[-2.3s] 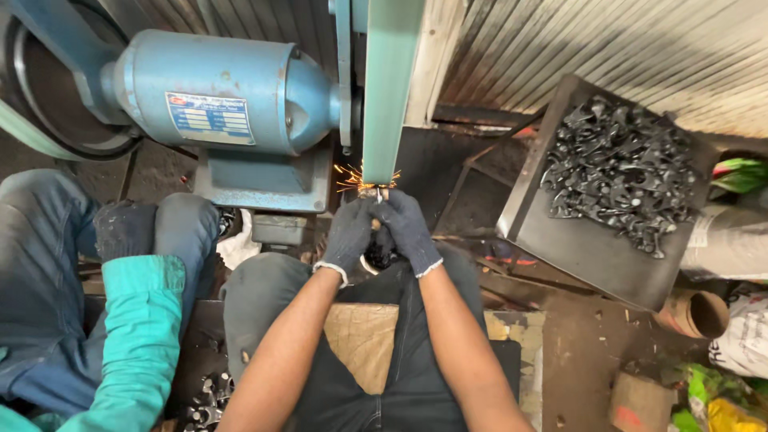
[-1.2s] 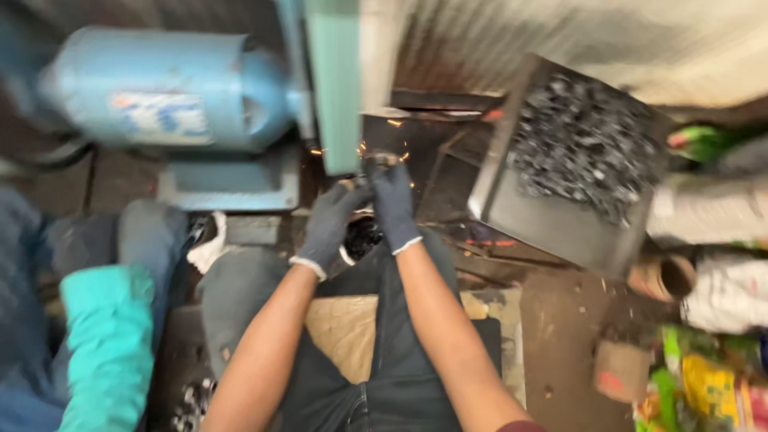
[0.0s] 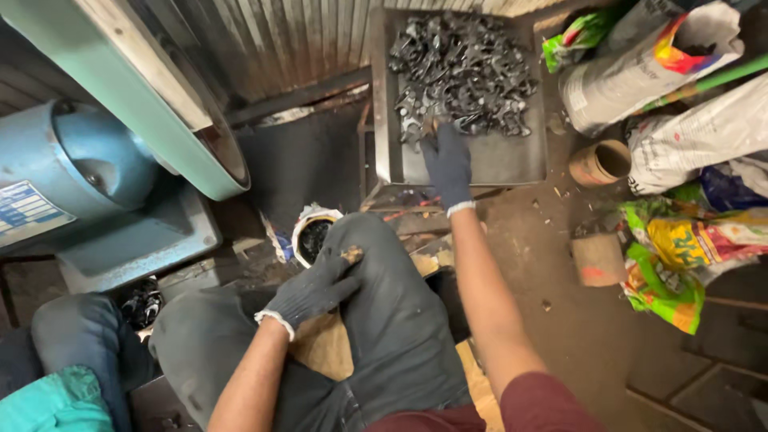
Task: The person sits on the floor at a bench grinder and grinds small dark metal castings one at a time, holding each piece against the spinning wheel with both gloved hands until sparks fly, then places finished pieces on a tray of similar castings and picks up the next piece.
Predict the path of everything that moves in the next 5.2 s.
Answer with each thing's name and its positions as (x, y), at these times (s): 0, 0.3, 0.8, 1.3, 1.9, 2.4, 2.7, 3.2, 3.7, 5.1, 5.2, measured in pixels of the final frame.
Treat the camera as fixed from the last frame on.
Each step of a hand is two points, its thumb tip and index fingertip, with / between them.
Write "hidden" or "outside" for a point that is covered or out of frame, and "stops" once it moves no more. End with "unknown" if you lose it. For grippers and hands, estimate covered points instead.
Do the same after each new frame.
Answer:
small dark forked metal casting: (434, 122) (387, 155) (290, 223) (260, 221) (282, 181) (255, 197) (289, 183) (257, 201) (266, 199) (260, 195) (256, 191)
left hand: (361, 282)/(360, 249) (342, 260)/(347, 247) (283, 230)/(279, 217) (249, 215)/(244, 230) (269, 191)/(275, 195) (243, 201)/(246, 205) (273, 198)/(271, 198) (251, 207)/(254, 204) (261, 201)/(267, 215) (255, 202)/(256, 211) (254, 201)/(257, 211)
right hand: (419, 138)/(433, 120) (398, 156)/(408, 126) (288, 239)/(287, 210) (259, 213)/(257, 213) (291, 188)/(287, 182) (267, 198)/(263, 195) (295, 191)/(293, 180) (268, 201)/(271, 202) (280, 205)/(282, 211) (271, 190)/(270, 193) (271, 189)/(268, 191)

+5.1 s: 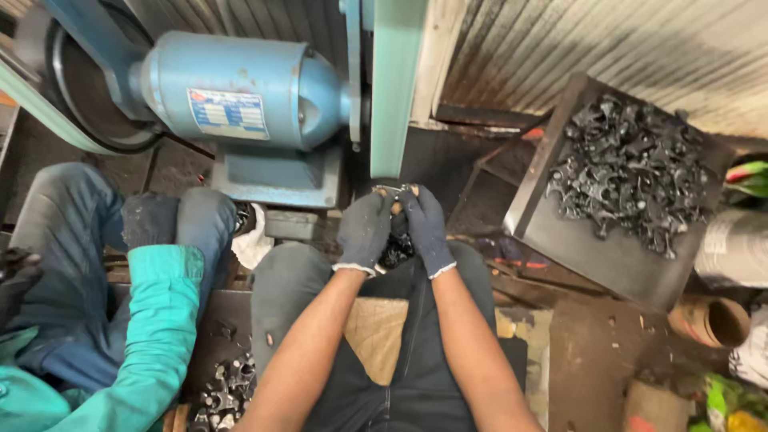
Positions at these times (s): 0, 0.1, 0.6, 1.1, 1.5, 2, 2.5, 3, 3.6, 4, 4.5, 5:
small dark forked metal casting: (394, 191) (391, 185) (407, 196) (395, 221) (385, 195) (391, 206) (389, 206) (386, 191) (410, 202) (411, 210) (403, 187) hidden
left hand: (389, 195)/(382, 202) (387, 193)/(381, 202) (398, 200)/(390, 205) (386, 222)/(394, 230) (385, 205)/(382, 201) (383, 205)/(369, 215) (381, 200)/(378, 210) (377, 197)/(383, 205) (396, 210)/(396, 217) (399, 214)/(393, 221) (400, 197)/(406, 203) (413, 236)/(406, 228)
right hand: (405, 191)/(401, 193) (404, 190)/(399, 189) (407, 211)/(414, 191) (390, 243)/(386, 210) (382, 197)/(375, 196) (384, 216)/(383, 194) (386, 226)/(383, 198) (382, 195)/(377, 189) (404, 211)/(410, 184) (416, 206)/(424, 188) (412, 164)/(411, 155) (554, 167)/(579, 162)

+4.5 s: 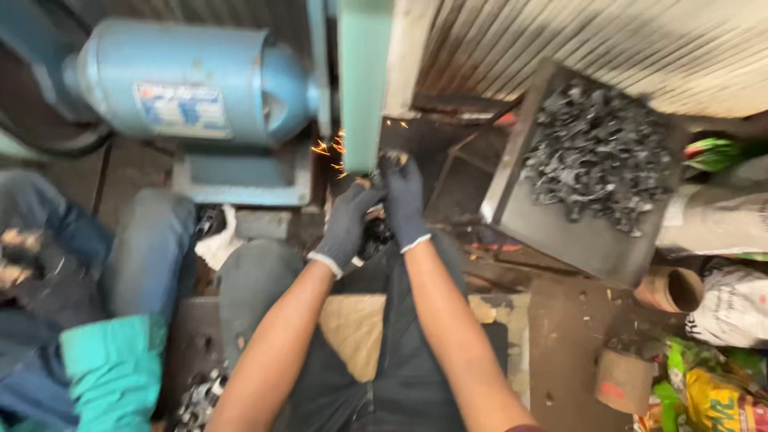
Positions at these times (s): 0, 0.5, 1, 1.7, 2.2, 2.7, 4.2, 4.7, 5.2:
small dark forked metal casting: hidden hidden (539, 206) (392, 235) (356, 201) (373, 183) (359, 183) (371, 179) (371, 196)
left hand: (375, 189)/(381, 195) (390, 228)/(382, 221) (406, 249)/(399, 241) (384, 238)/(381, 210) (350, 192)/(337, 204) (371, 183)/(370, 188) (354, 187)/(352, 197) (369, 183)/(365, 192) (360, 211)/(352, 204)
right hand: (385, 155)/(384, 145) (525, 151)/(550, 146) (536, 201)/(541, 196) (396, 243)/(387, 240) (360, 196)/(354, 190) (387, 185)/(385, 181) (369, 186)/(364, 180) (380, 190)/(378, 194) (377, 200)/(370, 197)

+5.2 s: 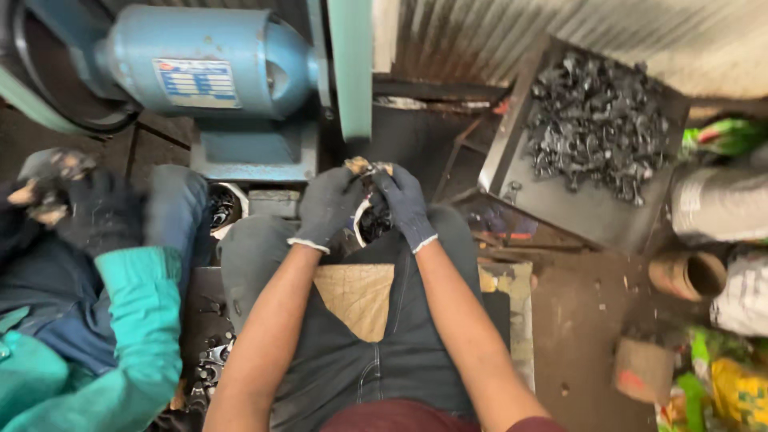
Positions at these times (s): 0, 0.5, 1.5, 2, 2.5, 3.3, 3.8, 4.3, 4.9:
small dark forked metal casting: (372, 170) (357, 163) (388, 156) (371, 194) (363, 163) (357, 164) (370, 179) (368, 168) (382, 145)
left hand: (361, 183)/(355, 178) (350, 168)/(346, 175) (381, 163)/(376, 171) (367, 192)/(371, 198) (354, 168)/(357, 187) (351, 162)/(347, 179) (357, 175)/(359, 185) (357, 168)/(358, 181) (372, 162)/(379, 163)
right hand: (378, 174)/(372, 173) (368, 171)/(365, 169) (397, 161)/(393, 154) (366, 211)/(362, 182) (357, 173)/(352, 174) (356, 170)/(353, 159) (364, 191)/(358, 172) (363, 182)/(357, 164) (386, 143)/(388, 132)

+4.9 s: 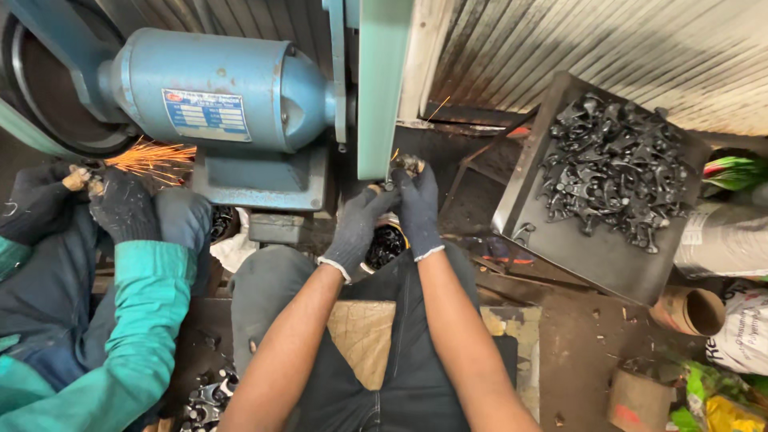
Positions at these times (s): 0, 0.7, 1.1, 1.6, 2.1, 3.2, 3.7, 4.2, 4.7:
small dark forked metal casting: (523, 233) (529, 229) (411, 241) (407, 249) (371, 206) (375, 189) (388, 209) (370, 191) (384, 189)
left hand: (385, 196)/(391, 196) (401, 248)/(390, 241) (408, 237)/(413, 236) (398, 246)/(399, 224) (361, 200)/(347, 206) (364, 191)/(357, 205) (387, 212)/(371, 217) (364, 193)/(363, 205) (382, 189)/(378, 203)
right hand: (399, 175)/(401, 163) (519, 230)/(536, 219) (422, 247)/(425, 228) (405, 250)/(398, 242) (372, 202)/(366, 199) (381, 195)/(375, 192) (396, 217)/(395, 206) (380, 195)/(377, 200) (394, 198)/(390, 201)

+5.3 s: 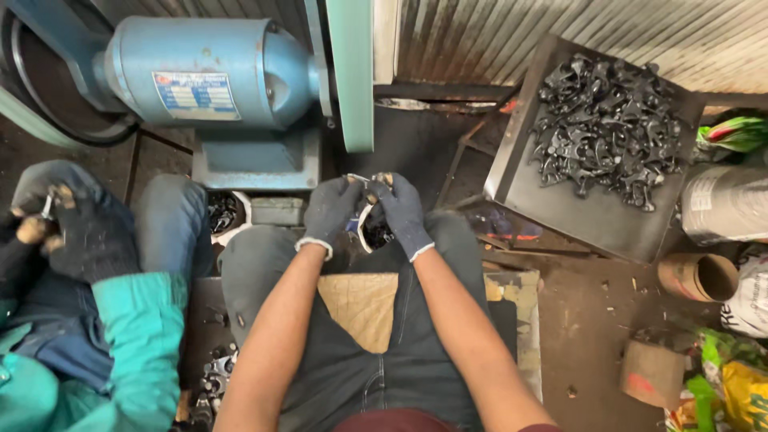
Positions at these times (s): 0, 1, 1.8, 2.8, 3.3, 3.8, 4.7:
small dark forked metal casting: (365, 181) (371, 164) (372, 196) (374, 174) (365, 166) (374, 190) (377, 182)
left hand: (357, 181)/(354, 184) (368, 170)/(364, 181) (368, 195)/(366, 192) (363, 178)/(367, 179) (355, 169)/(350, 179) (366, 188)/(371, 202) (369, 186)/(364, 195)
right hand: (377, 182)/(373, 183) (383, 165)/(380, 168) (368, 211)/(373, 181) (372, 191)/(364, 168) (359, 176)/(353, 170) (367, 205)/(361, 179) (383, 183)/(386, 163)

